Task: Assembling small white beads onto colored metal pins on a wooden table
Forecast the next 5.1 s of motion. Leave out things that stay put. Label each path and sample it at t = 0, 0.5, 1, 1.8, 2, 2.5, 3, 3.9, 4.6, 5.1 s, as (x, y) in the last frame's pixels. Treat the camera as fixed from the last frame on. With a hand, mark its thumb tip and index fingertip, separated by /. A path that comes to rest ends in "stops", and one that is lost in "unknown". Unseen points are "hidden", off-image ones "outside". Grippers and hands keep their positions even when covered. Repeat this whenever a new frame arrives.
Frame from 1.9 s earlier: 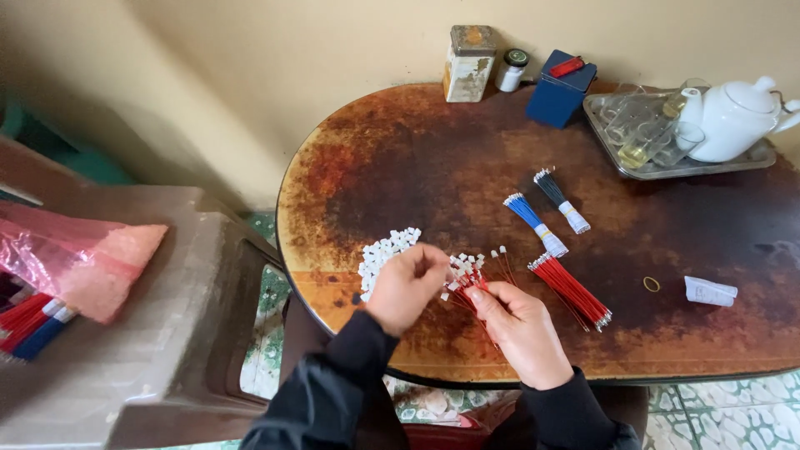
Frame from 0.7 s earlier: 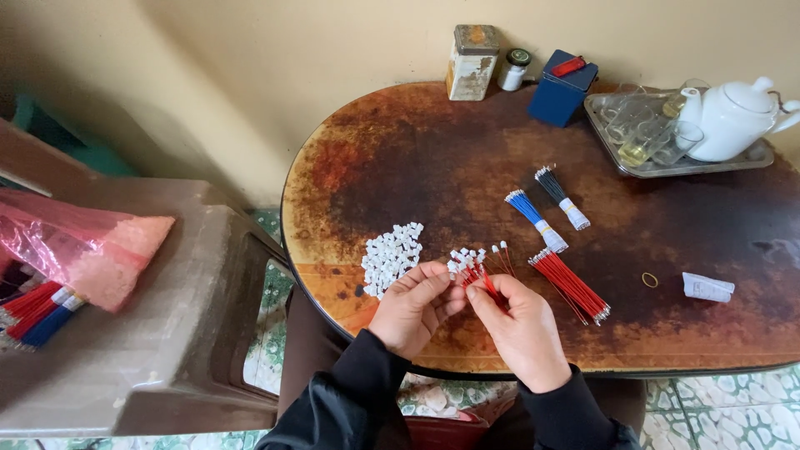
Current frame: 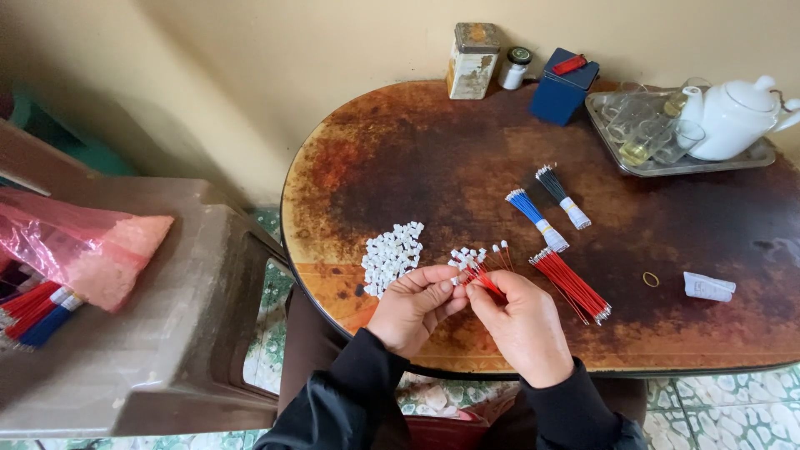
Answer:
small bunch of red wires: (489, 285) (482, 283) (481, 281) (494, 265) (504, 265) (483, 285) (491, 285) (490, 287) (486, 286) (482, 285)
left hand: (448, 287)/(455, 273) (451, 281)/(459, 277) (457, 280)/(463, 277) (425, 227)/(416, 222) (443, 228)/(436, 230) (462, 280)/(465, 284) (443, 278)/(451, 267) (447, 284)/(456, 271) stops
right hand: (476, 289)/(476, 298) (475, 285)/(479, 289) (472, 285)/(476, 290) (487, 271)/(486, 285) (497, 266)/(494, 285) (468, 294)/(474, 304) (473, 288)/(471, 294) (475, 287)/(477, 293) stops

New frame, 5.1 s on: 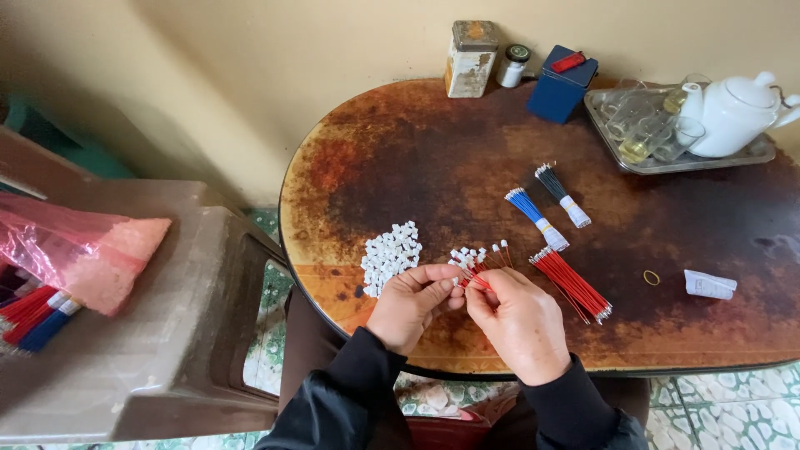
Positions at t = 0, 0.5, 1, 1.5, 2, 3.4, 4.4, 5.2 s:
small bunch of red wires: (482, 285) (479, 284) (481, 271) (501, 262) (480, 284) (491, 290) (489, 288) (484, 288)
small white connector bead: (455, 281) (458, 283) (473, 258) hidden hidden hidden hidden hidden
left hand: (450, 283)/(458, 274) (456, 284)/(462, 278) (408, 218)/(409, 215) (408, 220)/(414, 226) (444, 268)/(455, 282) (446, 274)/(462, 281) (444, 275)/(459, 283) (453, 277)/(465, 284)
right hand: (477, 291)/(479, 289) (473, 288)/(477, 292) (475, 274)/(477, 277) (493, 266)/(494, 269) (469, 288)/(471, 303) (472, 293)/(474, 303) (475, 294)/(481, 304) (476, 293)/(486, 301)

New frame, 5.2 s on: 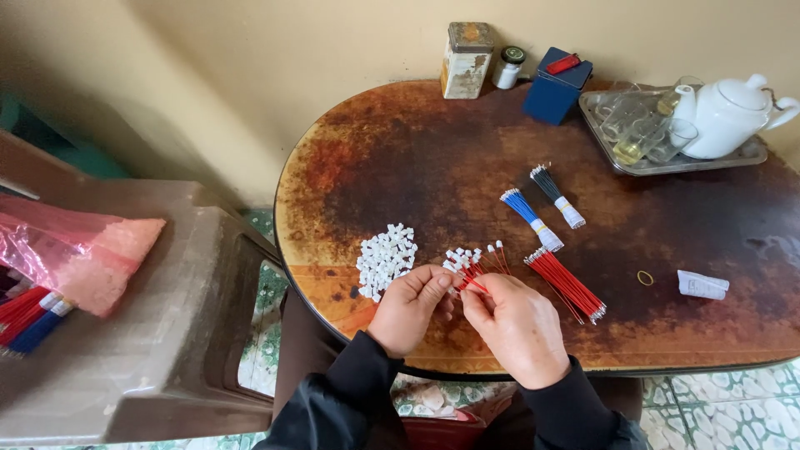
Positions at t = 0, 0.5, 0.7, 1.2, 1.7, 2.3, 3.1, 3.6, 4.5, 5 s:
small bunch of red wires: (478, 289) (475, 288) (474, 285) (487, 267) (493, 275) (480, 282) (478, 286) (480, 283) (475, 284) (473, 284)
small white connector bead: (451, 290) (459, 281) (462, 277) (475, 257) hidden hidden hidden hidden hidden hidden
left hand: (447, 277)/(459, 285) (454, 276)/(463, 285) (458, 276)/(464, 283) (420, 250)/(414, 240) (430, 243)/(419, 242) (430, 272)/(443, 263) (433, 272)/(442, 265) (435, 272)/(447, 265) (437, 271)/(450, 266) (446, 272)/(455, 270)
right hand: (470, 294)/(480, 301) (466, 291)/(474, 298) (467, 291)/(474, 298) (480, 271)/(482, 271) (481, 274)/(477, 287) (465, 286)/(461, 291) (458, 289)/(453, 290) (462, 285)/(458, 293) (469, 285)/(474, 293) (467, 286)/(468, 292)

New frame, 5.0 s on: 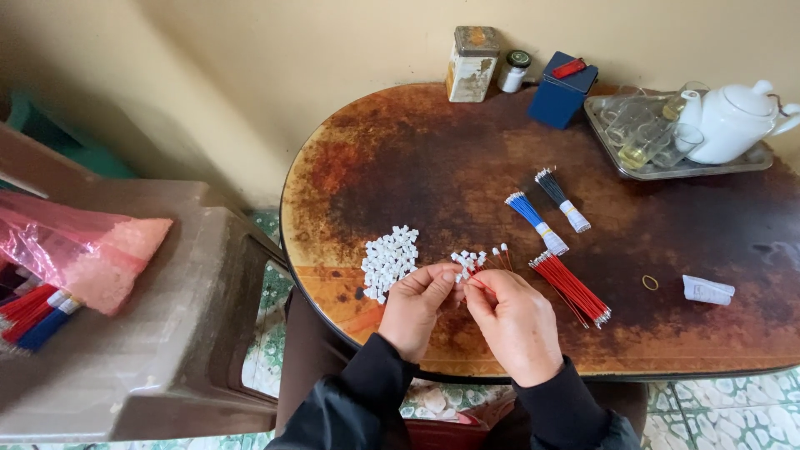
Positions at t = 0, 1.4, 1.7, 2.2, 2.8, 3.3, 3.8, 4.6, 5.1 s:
small bunch of red wires: (479, 286) (501, 269) (508, 276) (490, 294) (487, 296) (486, 297) (487, 297) (484, 286) hidden
small white connector bead: hidden hidden hidden (444, 273) (452, 278) (453, 280) (455, 282) (459, 279) hidden
left hand: (451, 274)/(460, 272) (419, 230)/(409, 233) (431, 223)/(417, 229) (435, 267)/(449, 267) (442, 268)/(448, 281) (445, 268)/(453, 285) (446, 268)/(453, 285) (453, 269)/(454, 289) unknown
right hand: (472, 288)/(473, 294) (501, 280)/(493, 272) (503, 278)/(502, 281) (476, 293)/(472, 292) (477, 298)/(475, 298) (475, 295)/(472, 300) (476, 295)/(473, 301) (478, 292)/(476, 293) (465, 281)/(481, 309)

